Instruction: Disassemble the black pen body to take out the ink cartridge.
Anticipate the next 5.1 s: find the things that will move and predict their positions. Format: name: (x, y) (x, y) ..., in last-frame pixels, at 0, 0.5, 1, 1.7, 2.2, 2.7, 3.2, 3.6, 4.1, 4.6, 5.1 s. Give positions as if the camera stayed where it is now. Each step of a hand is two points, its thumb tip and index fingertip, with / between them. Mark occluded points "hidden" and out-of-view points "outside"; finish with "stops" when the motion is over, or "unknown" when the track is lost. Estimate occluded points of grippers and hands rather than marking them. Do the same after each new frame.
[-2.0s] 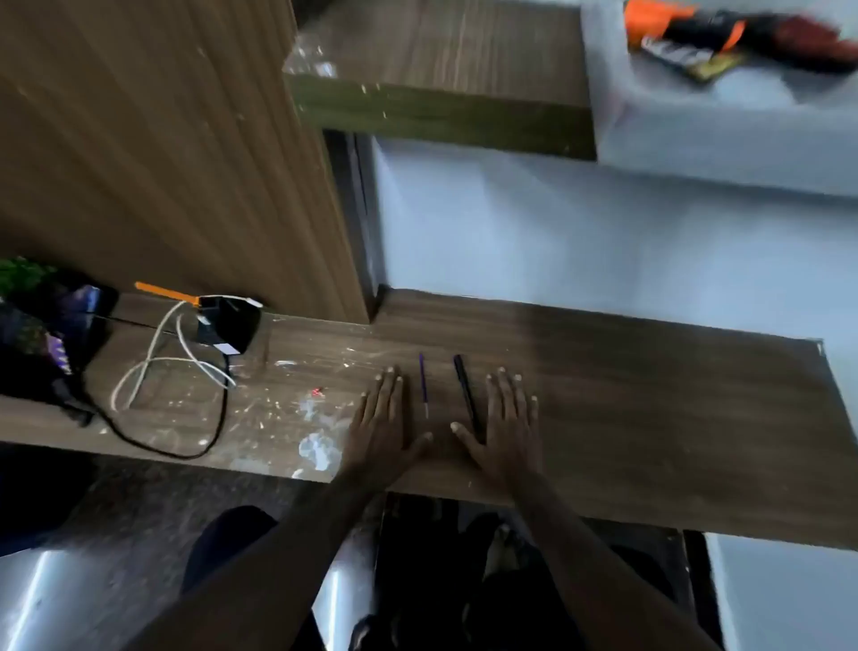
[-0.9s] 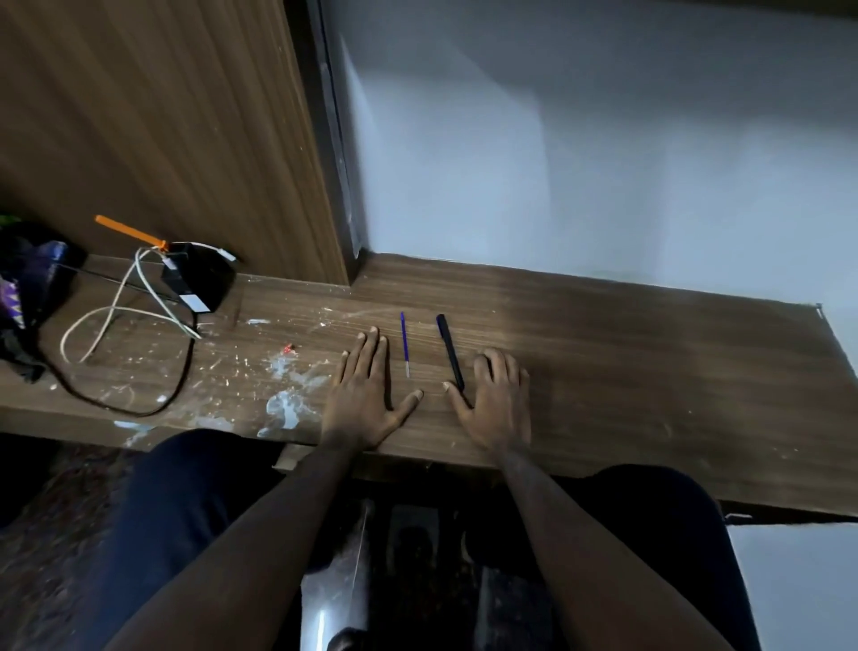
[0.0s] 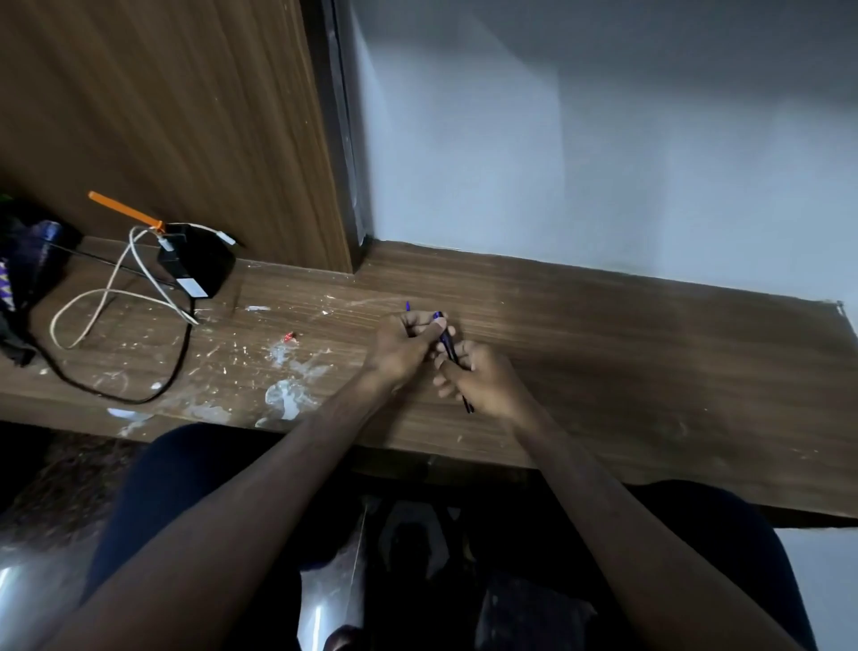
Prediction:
black pen barrel: (459, 378) (458, 350) (486, 369) (479, 381) (465, 380) (465, 380) (463, 382) (465, 384) (465, 385) (465, 386) (471, 401)
dark pen cap: (441, 326) (444, 325) (446, 335) hidden hidden hidden hidden hidden hidden hidden (463, 333)
blue-tipped pen grip section: hidden hidden (474, 354) (467, 336) (460, 330) (466, 326) (468, 325) (462, 328) (464, 328) (464, 325) (433, 332)
left hand: (440, 324)/(447, 328) (448, 321)/(454, 337) (456, 327)/(435, 342) (460, 326)/(475, 339) (457, 323)/(468, 323) (462, 309)/(481, 329) (459, 336)/(462, 328) (469, 332)/(463, 325) (470, 333)/(468, 323) (464, 325)/(463, 321) (441, 328)/(429, 329)
right hand: (438, 362)/(441, 366) (453, 342)/(448, 353) (476, 369)/(475, 386) (468, 356)/(454, 355) (454, 354)/(451, 355) (448, 357)/(463, 356) (447, 358)/(462, 358) (447, 359)/(462, 358) (449, 359)/(464, 360) (448, 361)/(463, 362) (450, 384)/(465, 384)

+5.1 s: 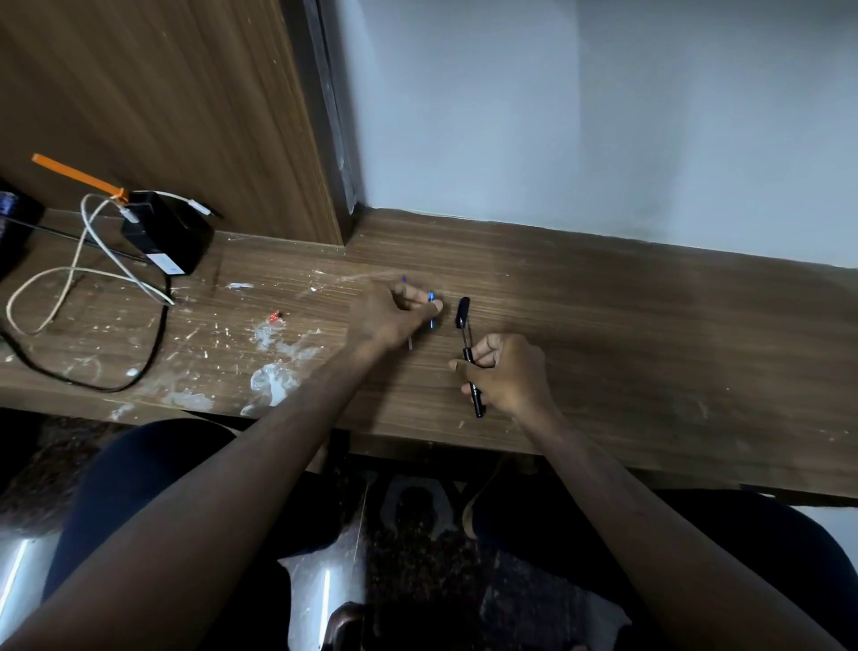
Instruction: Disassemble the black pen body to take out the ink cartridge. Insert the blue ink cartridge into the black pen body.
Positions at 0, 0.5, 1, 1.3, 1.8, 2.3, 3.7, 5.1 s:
black pen barrel: (473, 383) (473, 378) (479, 425) (483, 414) (498, 375) (470, 383) (479, 364) (470, 360)
blue-tipped pen grip section: (432, 309) hidden hidden hidden (432, 328) (432, 328) hidden (441, 285)
blue ink cartridge: (405, 282) (405, 282) (409, 290) (411, 294) (414, 300) (422, 293) (473, 295) (464, 310)
black ink cartridge: (465, 333) (471, 327) (480, 323) (498, 312) stops
left hand: (440, 305)/(427, 306) (461, 310)/(448, 330) (475, 290)/(466, 304) (460, 289)/(452, 297) (419, 315)/(403, 317) (427, 291)/(424, 307) (474, 317)/(471, 316) (443, 285)/(448, 291)
right hand: (451, 366)/(467, 366) (453, 357)/(468, 358) (457, 417)/(473, 410) (460, 398)/(474, 396) (481, 347)/(490, 353) (448, 363)/(459, 368) (464, 335)/(469, 343) (462, 333)/(457, 337)

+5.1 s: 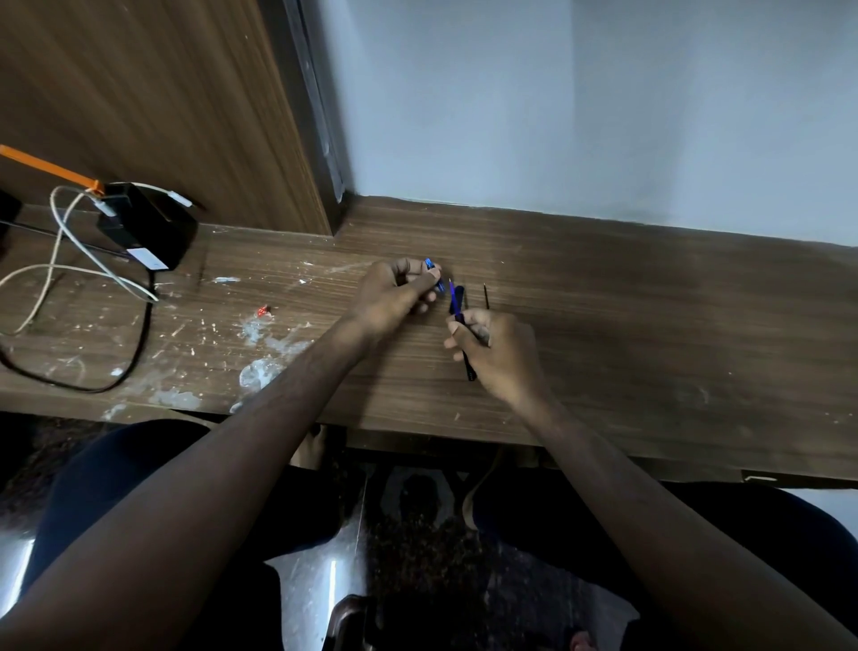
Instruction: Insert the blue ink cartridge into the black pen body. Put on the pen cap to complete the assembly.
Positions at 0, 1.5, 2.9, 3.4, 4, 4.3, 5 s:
black pen barrel: (465, 350) (479, 315) (480, 321) (486, 324) (490, 324) (478, 322) (462, 328)
dark pen cap: (460, 298) (460, 298) (460, 298) (460, 298) (450, 293) (427, 275) (417, 273)
blue-tipped pen grip section: (433, 274) (453, 282) (452, 284) (471, 289) (480, 291) (466, 290) (440, 297)
left hand: (435, 274)/(440, 279) (453, 286)/(459, 285) (454, 277)/(461, 294) (458, 271)/(461, 298) (437, 301)/(442, 283) (414, 282)/(435, 268) (416, 262)/(411, 267)
right hand: (456, 322)/(451, 327) (472, 304)/(475, 311) (466, 309)/(471, 314) (485, 309)/(468, 321) (491, 313)/(474, 324) (479, 310)/(462, 322) (456, 317)/(450, 332)

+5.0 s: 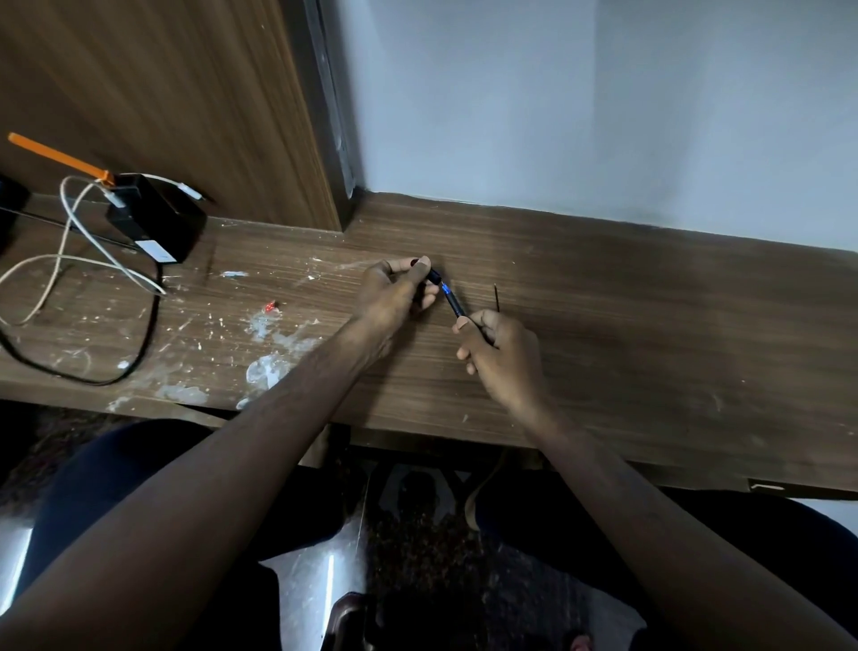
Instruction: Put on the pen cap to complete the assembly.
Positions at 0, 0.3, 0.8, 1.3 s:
black pen barrel: (472, 329) (479, 330) (483, 326) (464, 311)
dark pen cap: (429, 273) (448, 284) (460, 282) (452, 262)
left hand: (427, 261)/(421, 266) (453, 275)/(443, 275) (467, 282)/(455, 276) (469, 302)/(456, 293)

